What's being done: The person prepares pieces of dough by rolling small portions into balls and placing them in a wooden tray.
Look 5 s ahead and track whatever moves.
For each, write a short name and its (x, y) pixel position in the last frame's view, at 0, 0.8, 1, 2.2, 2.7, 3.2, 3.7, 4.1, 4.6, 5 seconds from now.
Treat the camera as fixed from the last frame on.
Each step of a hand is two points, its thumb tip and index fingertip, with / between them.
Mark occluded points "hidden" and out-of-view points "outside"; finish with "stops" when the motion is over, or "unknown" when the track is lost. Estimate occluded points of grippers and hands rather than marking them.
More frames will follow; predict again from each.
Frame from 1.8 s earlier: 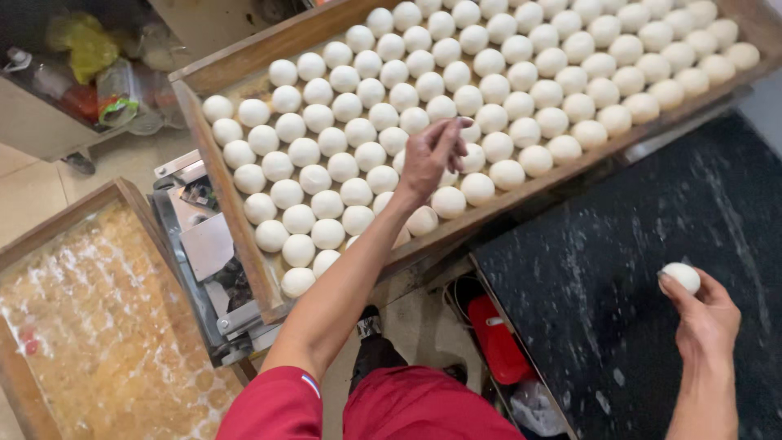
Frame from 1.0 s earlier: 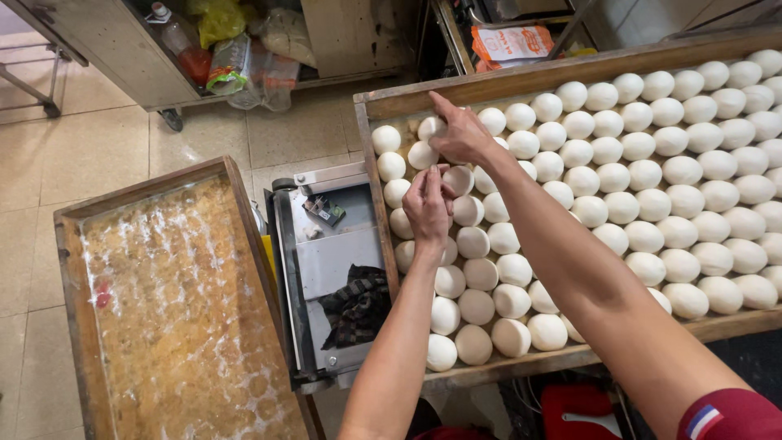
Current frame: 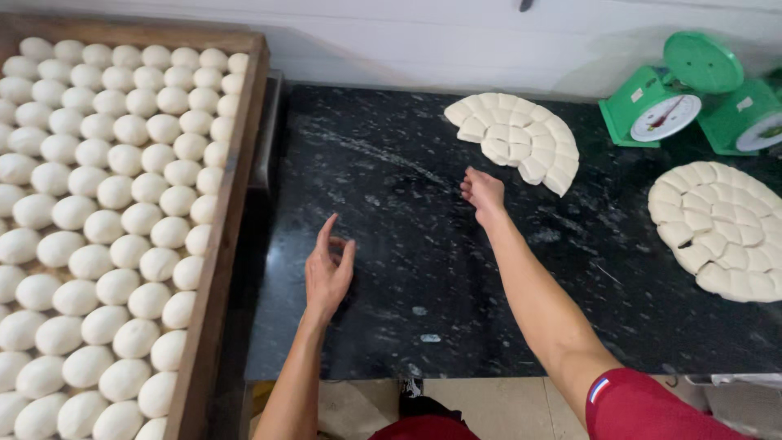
white dough ball: (472, 131) (459, 151) (399, 218) (402, 255) (406, 236) (426, 235) (101, 357) outside outside outside
left hand: (351, 245)/(335, 217) (351, 259)/(329, 236) (342, 258)/(304, 229) (321, 286)/(309, 284) (325, 292)/(311, 290) (254, 316)/(259, 297) outside outside outside outside
right hand: (466, 170)/(463, 173) (454, 142)/(464, 146) (395, 223)/(415, 202) (395, 252)/(400, 245) (393, 235)/(402, 229) (427, 239)/(432, 212) (192, 304)/(169, 269) outside outside outside

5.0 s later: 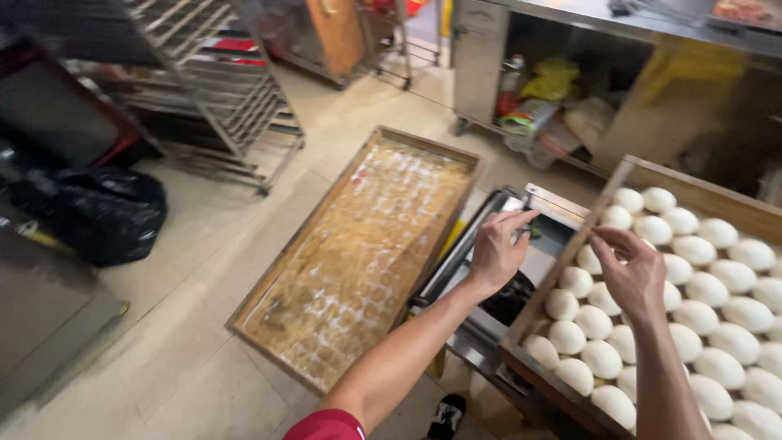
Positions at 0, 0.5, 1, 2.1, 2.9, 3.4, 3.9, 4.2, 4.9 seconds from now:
flour-dusted wooden tray: (357, 257) (357, 257) (357, 257) (385, 266) (645, 321) outside outside outside outside
left hand: (524, 233)/(533, 212) (278, 295)/(281, 284) (241, 310)/(252, 307) (281, 293)/(278, 306) (474, 313)/(477, 307) outside outside outside outside
right hand: (593, 241)/(596, 230) (336, 264)/(337, 254) (327, 300)/(328, 297) (422, 396)/(432, 411) outside outside outside outside outside

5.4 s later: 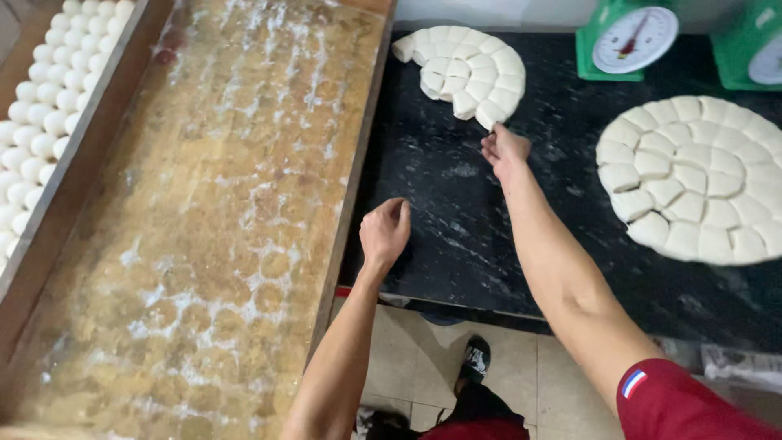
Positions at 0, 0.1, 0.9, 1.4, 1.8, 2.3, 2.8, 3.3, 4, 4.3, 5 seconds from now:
white dough ball: (490, 115) (490, 109) (453, 201) (437, 224) (430, 200) (429, 197) (436, 195) (448, 173) (315, 197) stops
white dough ball: hidden hidden hidden hidden hidden hidden hidden (494, 102) (494, 102) (494, 102) (468, 149)
left hand: (403, 203)/(400, 201) (393, 205)/(389, 207) (388, 205)/(379, 208) (388, 206)/(379, 209) (386, 211)/(377, 211) (384, 221)/(371, 214) (382, 218)/(371, 212) (381, 219)/(369, 213) (381, 223)/(367, 215) stops
right hand: (493, 125)/(493, 133) (486, 107)/(491, 112) (455, 197)/(462, 184) (430, 221)/(435, 211) (413, 205)/(424, 195) (415, 203)/(424, 193) (424, 196)/(429, 189) (436, 182)/(440, 165) (334, 164)/(331, 151) (464, 111)/(469, 113) (460, 142)/(475, 133)

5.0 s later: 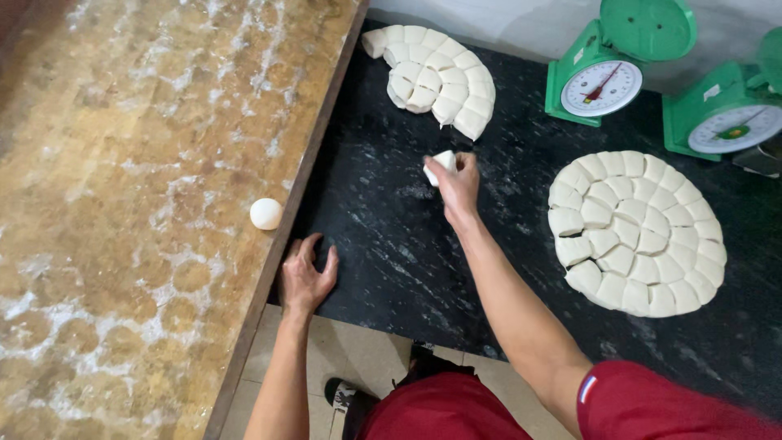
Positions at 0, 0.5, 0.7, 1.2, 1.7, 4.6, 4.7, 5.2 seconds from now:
white dough ball: (440, 167) (427, 194) (423, 203) (400, 211) (400, 209) (253, 237) stops
white dough ball: hidden hidden hidden hidden (452, 117) (469, 121) (476, 139) (392, 173)
right hand: (432, 158)/(449, 148) (384, 194)/(400, 192) (397, 203)/(404, 196) (365, 208)/(377, 199) (383, 208)/(388, 203) (464, 113)/(481, 115) (465, 131)/(478, 131) (374, 183)/(386, 172)

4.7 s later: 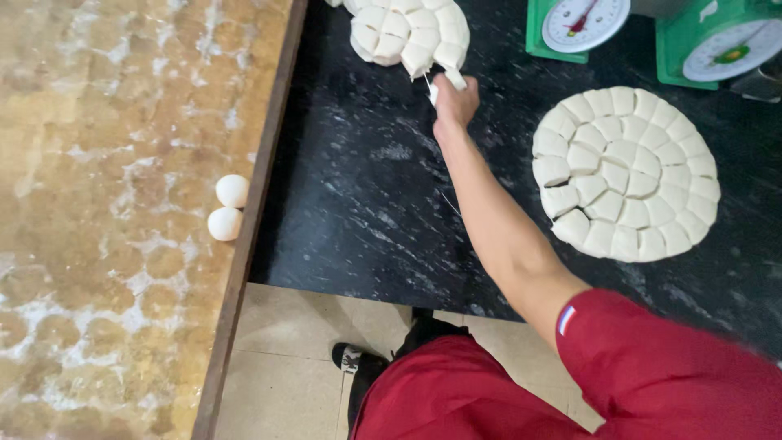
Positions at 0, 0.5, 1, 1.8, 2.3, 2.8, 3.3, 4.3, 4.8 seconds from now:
white dough ball: (446, 86) (356, 134) (354, 142) (336, 189) (339, 182) (355, 171) (381, 140) (178, 164) (178, 164)
left hand: (66, 248)/(60, 235) (304, 207)/(297, 211) (304, 212)/(290, 215) (297, 207)/(289, 210) (305, 206)/(292, 213) (304, 206)/(292, 213) (302, 206)/(293, 213) (304, 209)/(291, 214) (305, 204)/(288, 208)
right hand: (434, 78)/(448, 76) (338, 146)/(350, 133) (336, 153)/(347, 141) (324, 193)/(329, 179) (325, 186)/(331, 174) (338, 173)/(343, 165) (366, 158)/(368, 130) outside outside

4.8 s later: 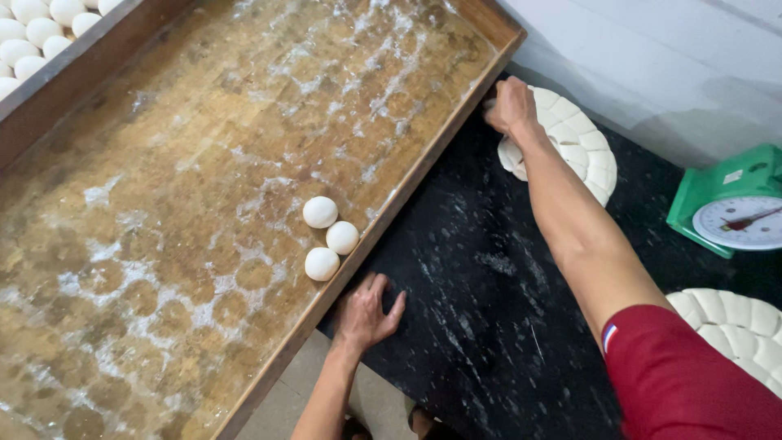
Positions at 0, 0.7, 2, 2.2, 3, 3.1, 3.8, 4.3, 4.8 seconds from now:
white dough ball: (503, 95) (510, 237) (456, 291) (489, 264) (467, 260) (483, 279) (461, 232) (322, 215) (318, 220)
right hand: (492, 105)/(497, 94) (489, 225)/(505, 228) (439, 292)/(450, 284) (467, 267)/(479, 261) (449, 259)/(462, 257) (466, 271)/(478, 267) (446, 256)/(453, 224) (292, 221)/(283, 157) (574, 211)/(583, 210)

